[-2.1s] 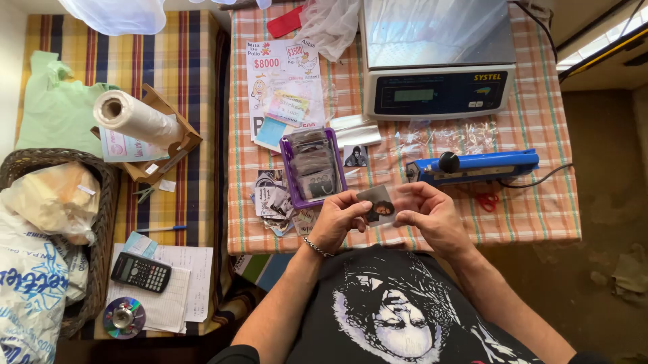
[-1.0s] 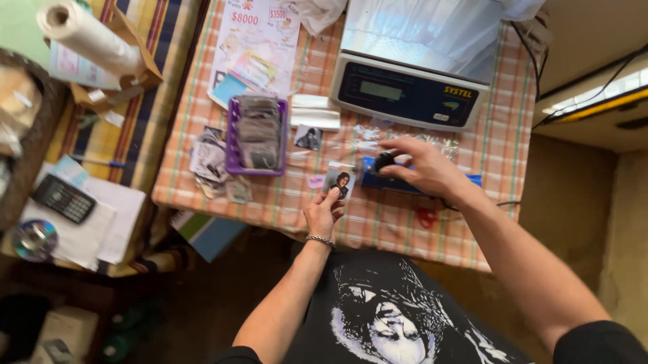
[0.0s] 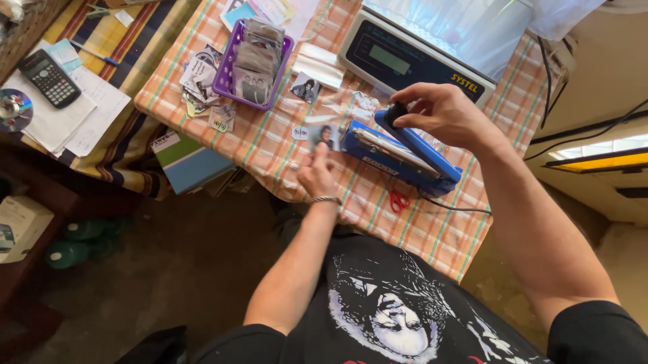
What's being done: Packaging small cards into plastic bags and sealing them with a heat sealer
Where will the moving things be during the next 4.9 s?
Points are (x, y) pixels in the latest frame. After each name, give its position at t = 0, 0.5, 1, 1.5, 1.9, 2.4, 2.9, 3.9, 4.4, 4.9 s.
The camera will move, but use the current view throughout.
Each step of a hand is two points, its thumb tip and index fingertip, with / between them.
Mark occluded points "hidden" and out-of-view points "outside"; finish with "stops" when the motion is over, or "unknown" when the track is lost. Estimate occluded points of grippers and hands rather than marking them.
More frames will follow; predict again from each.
color portrait card in a clear sleeve: (323, 138) (294, 175) (293, 182) (291, 186) (288, 191) (293, 188) (328, 158) (387, 159) (387, 162) (390, 165)
left hand: (322, 144)/(327, 152) (295, 181)/(295, 185) (292, 187)/(294, 196) (290, 192)/(292, 201) (288, 197)/(290, 206) (293, 195)/(295, 203) (326, 164)/(326, 170) (385, 165)/(382, 169) stops
right hand: (399, 126)/(393, 101) (399, 113)/(399, 110) (399, 151)/(399, 150) (389, 144)/(381, 139) (384, 145)/(384, 146) (437, 118)/(437, 84) (362, 125)/(362, 100) (362, 125)/(355, 110) (356, 125)/(351, 111) (354, 125)/(352, 114)

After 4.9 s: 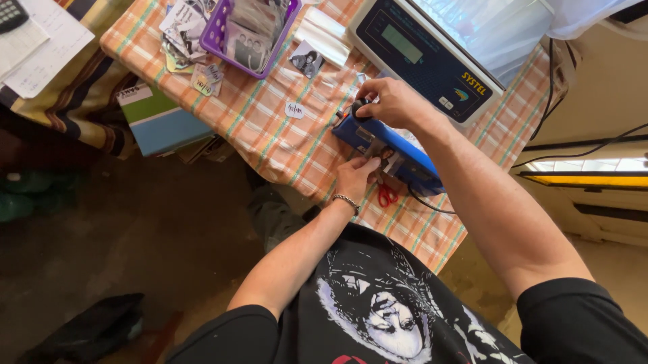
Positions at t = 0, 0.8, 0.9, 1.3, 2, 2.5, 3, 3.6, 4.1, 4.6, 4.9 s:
color portrait card in a clear sleeve: (385, 159) (384, 155) (385, 157) (368, 183) (248, 204) (250, 213) (247, 215) (261, 200) (253, 211) (317, 190) (389, 216)
left hand: (380, 161)/(374, 164) (372, 147)/(370, 151) (372, 149)/(371, 152) (355, 186)/(356, 189) (239, 212)/(241, 216) (241, 221)/(244, 225) (238, 223)/(242, 227) (253, 208)/(254, 212) (243, 220)/(246, 223) (308, 196)/(302, 190) (366, 184)/(363, 180)
right hand: (358, 113)/(357, 99) (356, 111)/(357, 102) (356, 112)/(358, 102) (357, 112)/(358, 101) (395, 112)/(383, 108) (394, 122)/(380, 111) (393, 138)/(385, 132) (423, 136)/(423, 148) (408, 116)/(405, 113) (394, 178)/(390, 154) (382, 227)/(385, 224)

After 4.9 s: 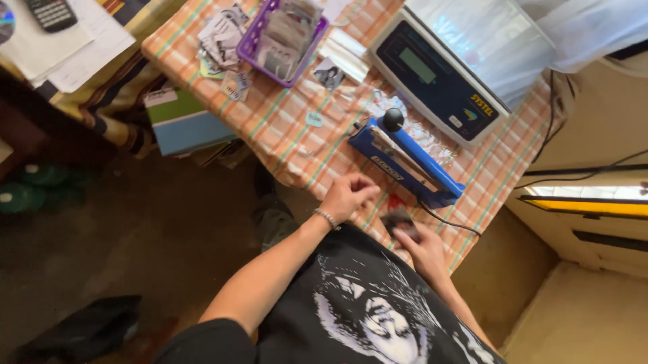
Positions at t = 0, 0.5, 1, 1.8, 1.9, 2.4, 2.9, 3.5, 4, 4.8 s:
color portrait card in a clear sleeve: (399, 222) (432, 272) (433, 244) (398, 166) (379, 153) (338, 136) (340, 145) (339, 137) stops
left hand: (379, 190)/(375, 187) (405, 158)/(405, 157) (309, 114)/(307, 119) (395, 155)/(395, 141) (377, 151)/(371, 153) (339, 131)/(332, 132) (340, 142)/(333, 142) (339, 134)/(332, 135) (334, 134)/(326, 134) (328, 137)/(324, 134)
right hand: (392, 232)/(395, 230) (428, 279)/(426, 281) (430, 254)/(430, 257) (404, 176)/(403, 180) (392, 163)/(389, 166) (357, 136)/(358, 134) (435, 221)/(411, 221) (390, 157)/(398, 151) (406, 185)/(417, 181) (349, 156)/(348, 157)

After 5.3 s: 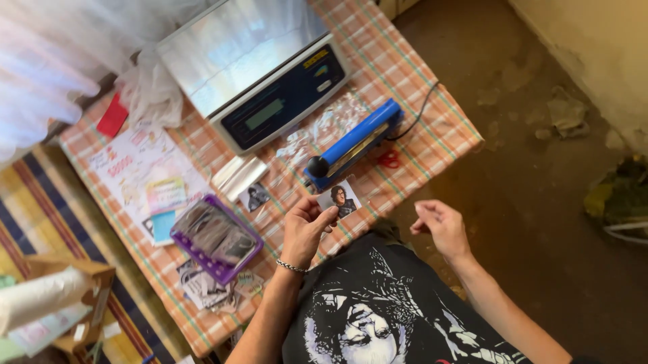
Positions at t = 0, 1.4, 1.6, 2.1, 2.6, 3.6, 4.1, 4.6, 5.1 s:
color portrait card in a clear sleeve: (339, 200) (365, 198) (348, 192) (364, 196) (375, 214) (370, 228) (289, 255) (203, 290) hidden
left hand: (337, 209)/(332, 199) (358, 206)/(355, 208) (345, 202)/(345, 197) (368, 203)/(362, 207) (373, 222)/(371, 227) (363, 240)/(357, 242) (288, 262)/(287, 263) (186, 305)/(175, 313) (224, 256)/(221, 252)
right hand: (416, 208)/(414, 205) (442, 259)/(440, 257) (433, 211)/(428, 209) (377, 184)/(373, 183) (383, 179)/(381, 177) (372, 223)/(377, 218) (327, 249)/(319, 240) (355, 262)/(352, 254) (430, 302)/(427, 293)

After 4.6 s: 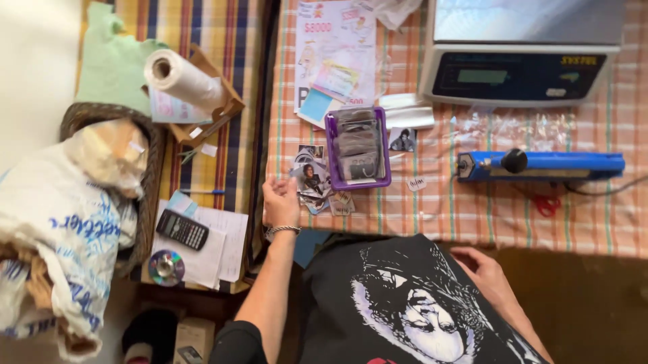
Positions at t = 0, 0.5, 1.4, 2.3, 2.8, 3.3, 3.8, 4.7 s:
left hand: (293, 178)/(276, 177) (347, 166)/(350, 161) (352, 162)/(350, 150) (409, 213)/(404, 207) (404, 184)/(409, 184) (362, 176)/(373, 174) (402, 253)/(398, 244) (375, 147)/(370, 89)
right hand: (454, 261)/(451, 253) (459, 340)/(459, 331) (454, 328)/(452, 323) (546, 327)/(575, 344) (517, 302)/(554, 307) (503, 319)/(489, 308) (502, 296)/(501, 287) (471, 280)/(468, 275)

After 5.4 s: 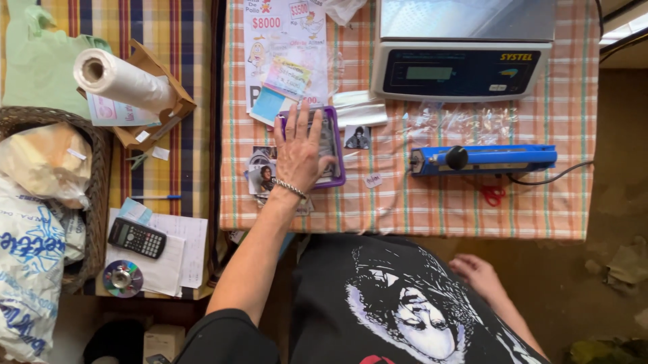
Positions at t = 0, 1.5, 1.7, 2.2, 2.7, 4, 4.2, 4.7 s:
black-and-white photo card: (356, 136) (341, 217) (324, 200) (306, 222) (367, 203) (395, 219) (404, 221) (426, 229)
small clear plastic bag: hidden (382, 220) (377, 169) (359, 111) stops
left hand: (338, 160)/(320, 109) (355, 214)/(347, 210) (327, 192)/(330, 192) (311, 225)/(307, 226) (269, 180)/(244, 177) (304, 209)/(301, 208) (308, 209)/(302, 212) (371, 189)/(380, 178)
right hand: (455, 263)/(454, 257) (375, 204)/(372, 204) (384, 168)/(385, 168) (374, 161)/(378, 158) (366, 198)/(367, 199) (403, 220)/(401, 217) (414, 221)/(411, 220) (431, 230)/(430, 229)

